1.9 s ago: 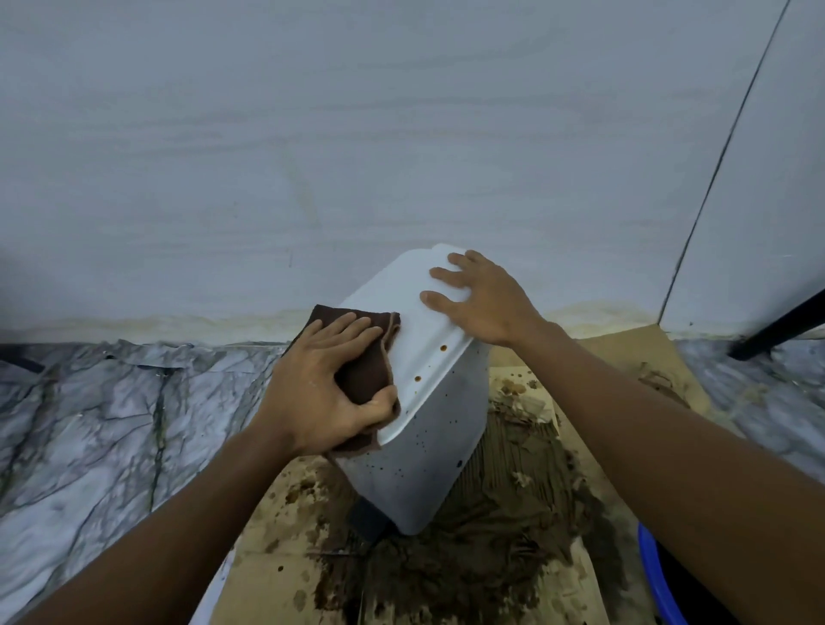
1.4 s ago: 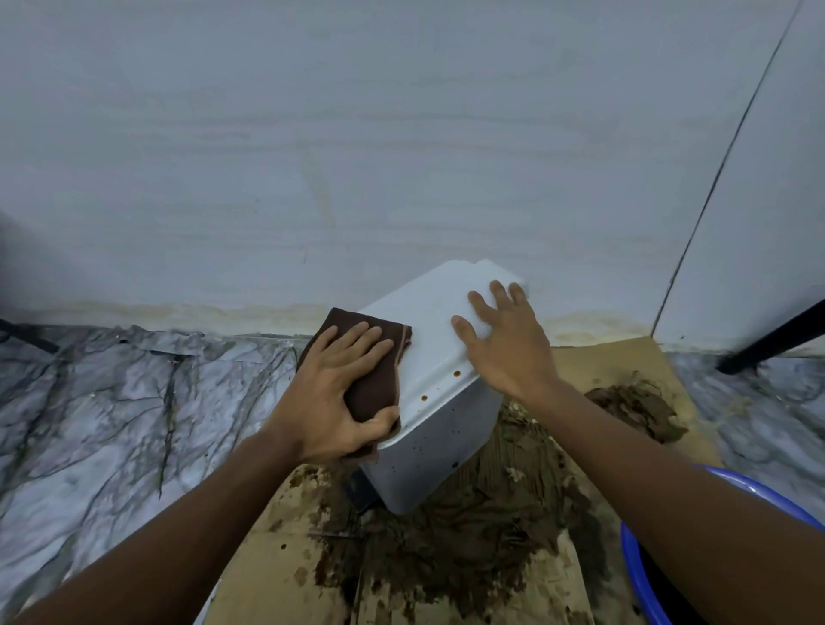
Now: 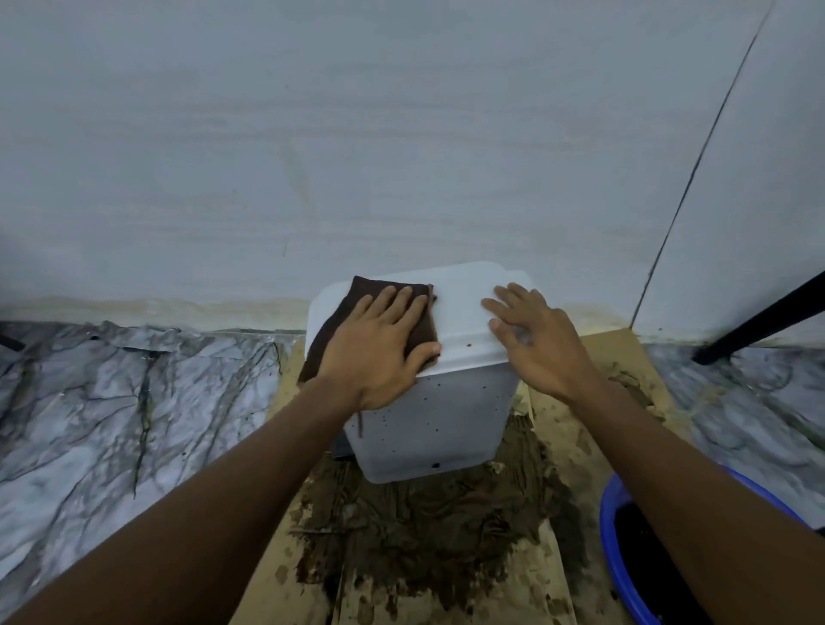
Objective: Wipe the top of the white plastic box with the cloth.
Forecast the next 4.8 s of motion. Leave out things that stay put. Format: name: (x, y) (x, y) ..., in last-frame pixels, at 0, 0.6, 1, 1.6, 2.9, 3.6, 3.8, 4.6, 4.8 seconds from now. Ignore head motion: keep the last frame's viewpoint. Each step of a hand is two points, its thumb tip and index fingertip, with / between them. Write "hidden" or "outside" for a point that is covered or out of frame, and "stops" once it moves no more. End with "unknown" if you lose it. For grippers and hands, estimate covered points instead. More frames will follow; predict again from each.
white plastic box with lid: (432, 370) (430, 371) (432, 386) (440, 389) (429, 373) (429, 371) (434, 373) (441, 375) (451, 381)
brown cloth: (378, 325) (360, 327) (429, 328) (430, 327) (360, 335) (354, 344) (356, 346) (369, 342) (381, 346)
left hand: (436, 335)/(420, 286) (411, 343)/(390, 294) (455, 338)/(449, 287) (456, 339)/(447, 289) (388, 342)/(370, 298) (379, 334)/(352, 301) (385, 337)/(355, 306) (401, 334)/(369, 305) (414, 338)/(384, 306)

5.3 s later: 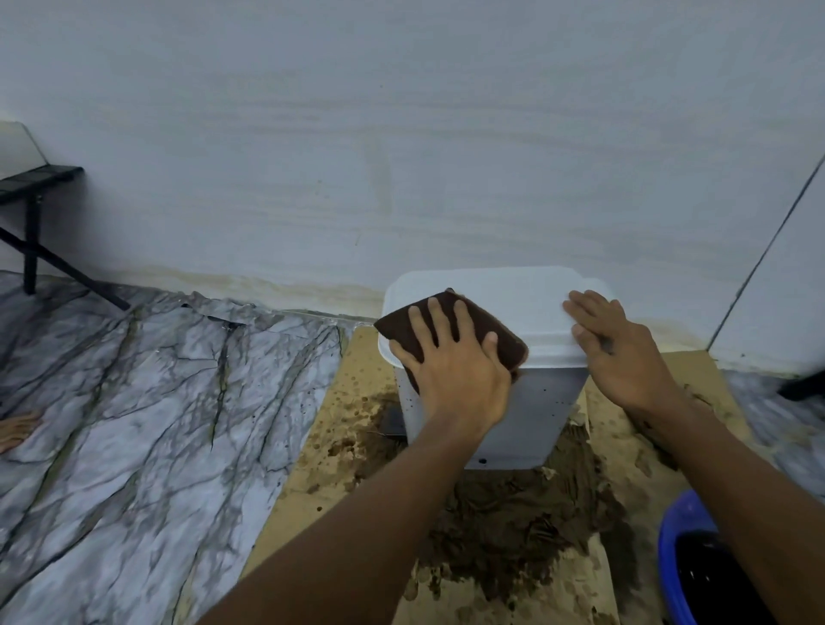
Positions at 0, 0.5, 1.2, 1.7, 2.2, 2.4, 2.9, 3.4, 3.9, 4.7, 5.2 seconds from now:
white plastic box with lid: (518, 376) (491, 365) (498, 369) (502, 383) (492, 346) (493, 347) (515, 386) (487, 345) (470, 349) (505, 381) (478, 373)
brown cloth: (452, 336) (432, 321) (434, 331) (486, 324) (565, 314) (565, 314) (509, 320) (557, 312) (535, 319) (523, 315) (416, 335)
left hand: (487, 333)/(454, 298) (453, 299)/(435, 277) (459, 339)/(451, 293) (519, 327)/(510, 286) (612, 318)/(597, 275) (612, 317)/(598, 275) (555, 328)/(528, 285) (603, 303)/(592, 285) (590, 320)/(554, 281) (556, 294)/(549, 271) (448, 331)/(436, 292)
right hand: (580, 326)/(567, 301) (570, 322)/(559, 297) (575, 328)/(565, 302) (585, 329)/(587, 295) (619, 352)/(642, 275) (620, 354)/(633, 279) (611, 349)/(644, 271) (608, 349)/(664, 272) (617, 356)/(670, 278) (588, 352)/(596, 289) (547, 346)/(563, 293)

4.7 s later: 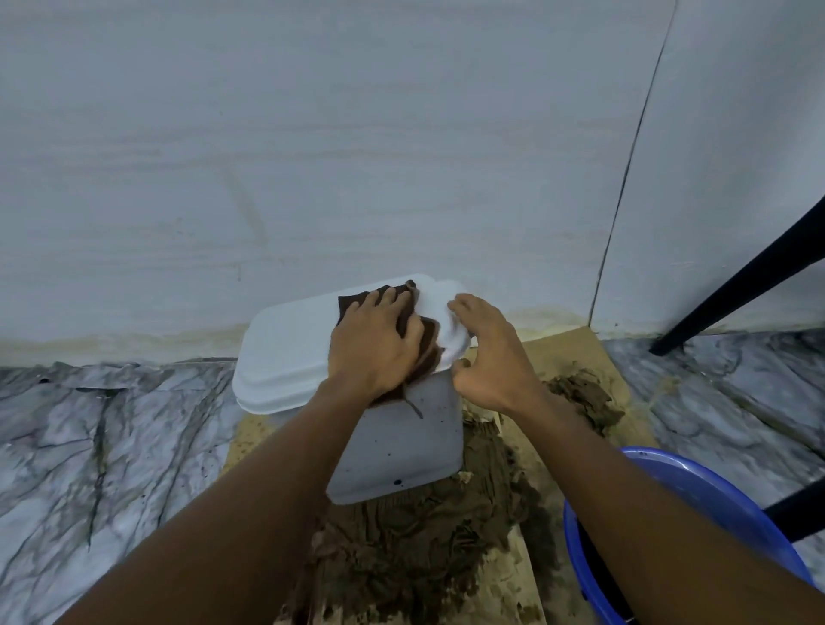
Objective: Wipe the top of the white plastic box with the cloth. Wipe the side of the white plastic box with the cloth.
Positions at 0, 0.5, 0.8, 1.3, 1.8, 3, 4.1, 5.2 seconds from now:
white plastic box with lid: (384, 406) (357, 403) (372, 401) (365, 371) (373, 361) (371, 356) (366, 350) (368, 349)
brown cloth: (391, 335) (283, 377) (304, 373) (298, 328) (320, 343) (365, 339) (388, 363) (417, 425)
left hand: (415, 310)/(410, 287) (312, 368)/(300, 326) (335, 366)/(325, 328) (317, 314)/(305, 291) (349, 352)/(329, 314) (390, 354)/(378, 313) (412, 380)/(414, 339) (436, 446)/(449, 409)
right hand: (457, 360)/(456, 298) (415, 363)/(426, 307) (418, 379)/(421, 310) (397, 322)/(404, 274) (393, 280)/(405, 252) (406, 280)/(414, 255) stops

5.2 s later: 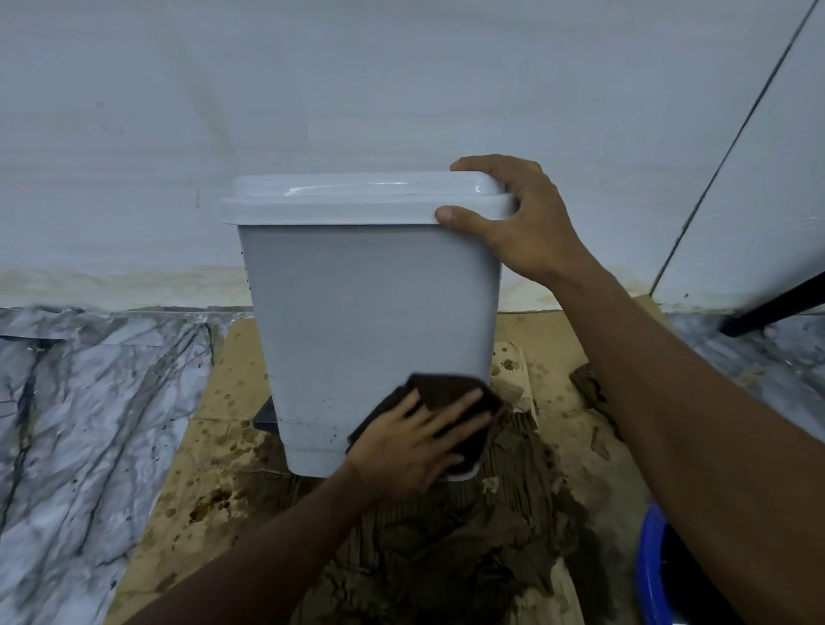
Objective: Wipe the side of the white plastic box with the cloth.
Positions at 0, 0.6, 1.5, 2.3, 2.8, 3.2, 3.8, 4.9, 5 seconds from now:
brown cloth: (436, 423) (439, 373) (432, 437) (371, 411) (368, 411) (337, 409) (328, 419) (386, 290) (435, 298)
left hand: (461, 453)/(484, 404) (467, 398)/(477, 341) (454, 477)/(479, 428) (389, 445)/(408, 389) (385, 439)/(401, 385) (379, 415)/(335, 373) (340, 395)/(294, 405) (431, 270)/(378, 231) (480, 298)/(451, 243)

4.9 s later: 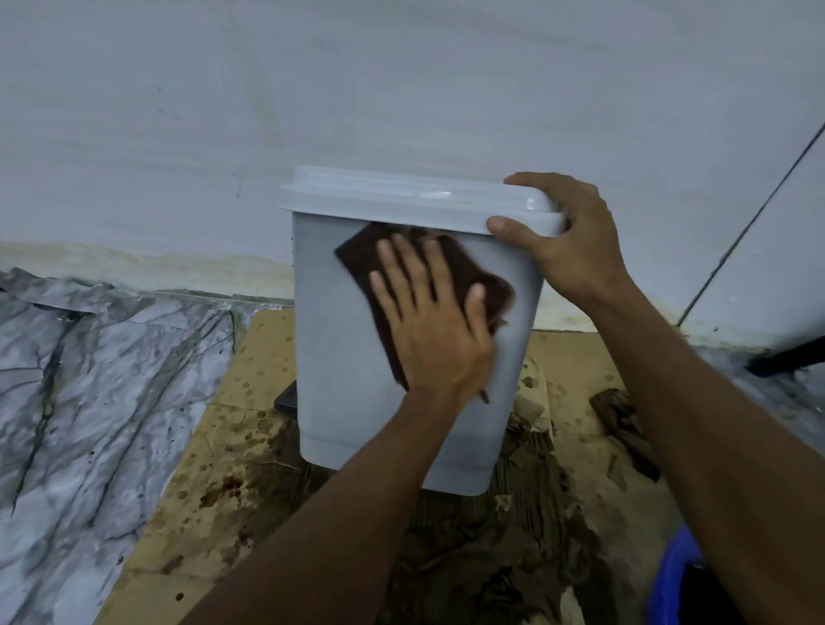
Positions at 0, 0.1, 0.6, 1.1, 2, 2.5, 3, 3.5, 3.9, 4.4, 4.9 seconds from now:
white plastic box with lid: (406, 329) (407, 327) (412, 328) (416, 338) (392, 430) (391, 427) (395, 426) (533, 426) (528, 404) (524, 387) (447, 362)
brown cloth: (423, 296) (471, 309) (438, 432) (302, 261) (350, 303) (344, 300) (345, 317) (492, 302) (478, 283) (485, 277) (411, 245)
left hand: (471, 281)/(421, 238) (517, 313)/(493, 256) (438, 464)/(486, 433) (273, 246)/(262, 236) (402, 330)/(387, 262) (384, 304)/(382, 253) (384, 333)/(385, 273) (538, 328)/(531, 267) (514, 288)/(508, 245) (527, 282)/(517, 245) (415, 248)/(446, 219)
right hand: (494, 213)/(509, 181) (500, 214)/(512, 181) (495, 221)/(511, 180) (502, 249)/(519, 200) (496, 433)/(498, 314) (517, 441)/(529, 298) (502, 462)/(532, 291) (568, 563)/(671, 379) (561, 476)/(600, 342) (565, 468)/(591, 350) (368, 409)/(429, 325)

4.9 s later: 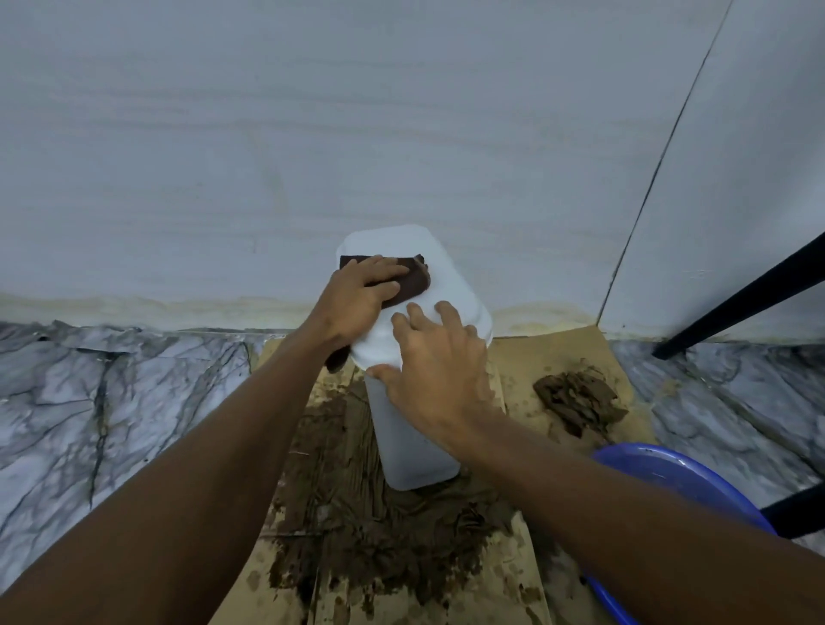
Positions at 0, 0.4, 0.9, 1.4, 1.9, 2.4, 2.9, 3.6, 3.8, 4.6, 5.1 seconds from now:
white plastic box with lid: (412, 341) (410, 371) (409, 357) (399, 319) (393, 312) (383, 309) (387, 306) (384, 307) stops
brown cloth: (389, 281) (393, 304) (374, 305) (361, 286) (402, 292) (397, 294) (396, 360) (406, 411) (402, 358) (391, 387) (374, 368)
left hand: (391, 283)/(407, 266) (401, 309)/(412, 286) (375, 307)/(385, 288) (372, 291)/(360, 256) (424, 314)/(413, 271) (425, 313)/(419, 276) (415, 386)/(422, 347) (410, 435)/(430, 406) (420, 367)/(425, 330) (400, 405)/(413, 372) (387, 364)/(357, 339)
right hand: (374, 363)/(401, 322) (408, 439)/(411, 358) (416, 376)/(408, 305) (389, 242)/(397, 214) (382, 235)/(391, 211) (371, 232)/(382, 208) (376, 229)/(388, 206) (375, 227)/(387, 205) stops

